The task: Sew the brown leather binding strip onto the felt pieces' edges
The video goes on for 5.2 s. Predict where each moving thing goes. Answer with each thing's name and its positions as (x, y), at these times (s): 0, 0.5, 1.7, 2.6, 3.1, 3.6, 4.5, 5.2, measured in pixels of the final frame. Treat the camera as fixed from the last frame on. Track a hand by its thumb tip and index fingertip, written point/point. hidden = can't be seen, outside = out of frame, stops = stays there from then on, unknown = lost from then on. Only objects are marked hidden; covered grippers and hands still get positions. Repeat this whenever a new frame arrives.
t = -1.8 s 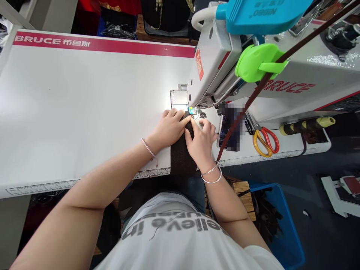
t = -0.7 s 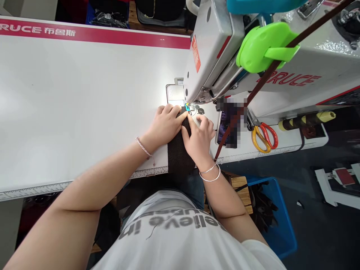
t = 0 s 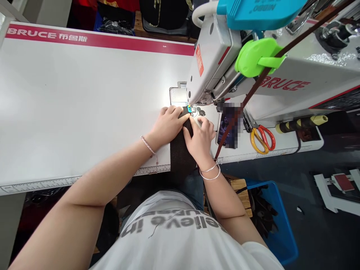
dark felt piece: (182, 154) (182, 153) (184, 149) (186, 143) (186, 143) (186, 146) (167, 131) (157, 124)
brown leather binding strip: (228, 131) (225, 138) (220, 143) (216, 144) (217, 144) (217, 145) (209, 143) (209, 140)
left hand: (182, 123)/(189, 117) (182, 122)/(187, 118) (179, 127)/(185, 118) (179, 128)/(184, 116) (179, 127)/(183, 116) (178, 127)/(182, 115) (170, 133)/(172, 126) (163, 131)/(167, 130)
right hand: (186, 128)/(190, 117) (185, 128)/(189, 117) (183, 127)/(188, 116) (184, 126)/(190, 115) (184, 126)/(190, 116) (183, 126)/(190, 116) (177, 135)/(174, 124) (175, 139)/(171, 130)

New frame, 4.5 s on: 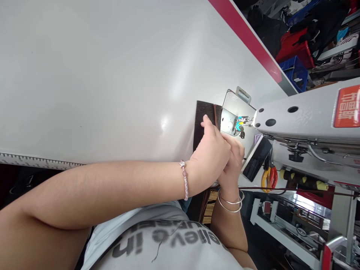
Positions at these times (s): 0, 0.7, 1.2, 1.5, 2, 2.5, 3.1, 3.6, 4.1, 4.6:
dark felt piece: (201, 139) (196, 126) (190, 162) (193, 166) stops
brown leather binding strip: (264, 188) (273, 190) (298, 190) (295, 194) (302, 198) stops
left hand: (213, 148)/(213, 138) (211, 145)/(208, 141) (253, 148)/(253, 150) (256, 103)/(254, 107) (257, 107)/(254, 118) (254, 105)/(253, 118) (262, 141)/(247, 145) (249, 151)/(245, 151) (255, 144)/(247, 146) (254, 145)/(246, 146)
right hand: (216, 152)/(217, 137) (213, 156)/(212, 143) (206, 164)/(207, 149) (206, 166)/(206, 150) (238, 151)/(232, 147) (242, 127)/(235, 130) (252, 147)/(247, 147) (257, 154)/(247, 153) (255, 151)/(252, 141) (254, 165)/(251, 155)

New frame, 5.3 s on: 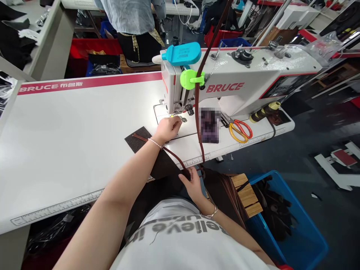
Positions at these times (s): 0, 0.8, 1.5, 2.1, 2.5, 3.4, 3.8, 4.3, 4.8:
dark felt piece: (160, 161) (151, 186) (143, 208) (144, 200) (144, 200) (144, 200) hidden hidden hidden
left hand: (180, 122)/(180, 126) (173, 125)/(171, 131) (173, 126)/(172, 128) (169, 124)/(169, 126) (170, 124)/(171, 128) (170, 125)/(169, 129) (170, 117)/(164, 122) stops

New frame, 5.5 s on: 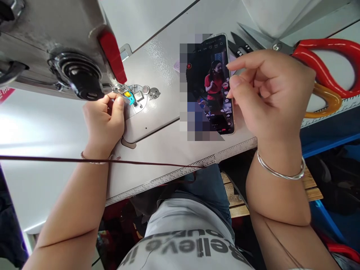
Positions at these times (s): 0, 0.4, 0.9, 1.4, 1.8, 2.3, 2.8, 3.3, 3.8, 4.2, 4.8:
left hand: (121, 101)/(126, 105) (121, 100)/(126, 105) (120, 100)/(124, 106) (121, 101)/(126, 104) (123, 101)/(127, 104) (128, 116)/(127, 118) (131, 120)/(138, 118) (133, 120)/(138, 120) (129, 116)/(134, 114) (125, 108)/(128, 103) (133, 115)/(143, 114)

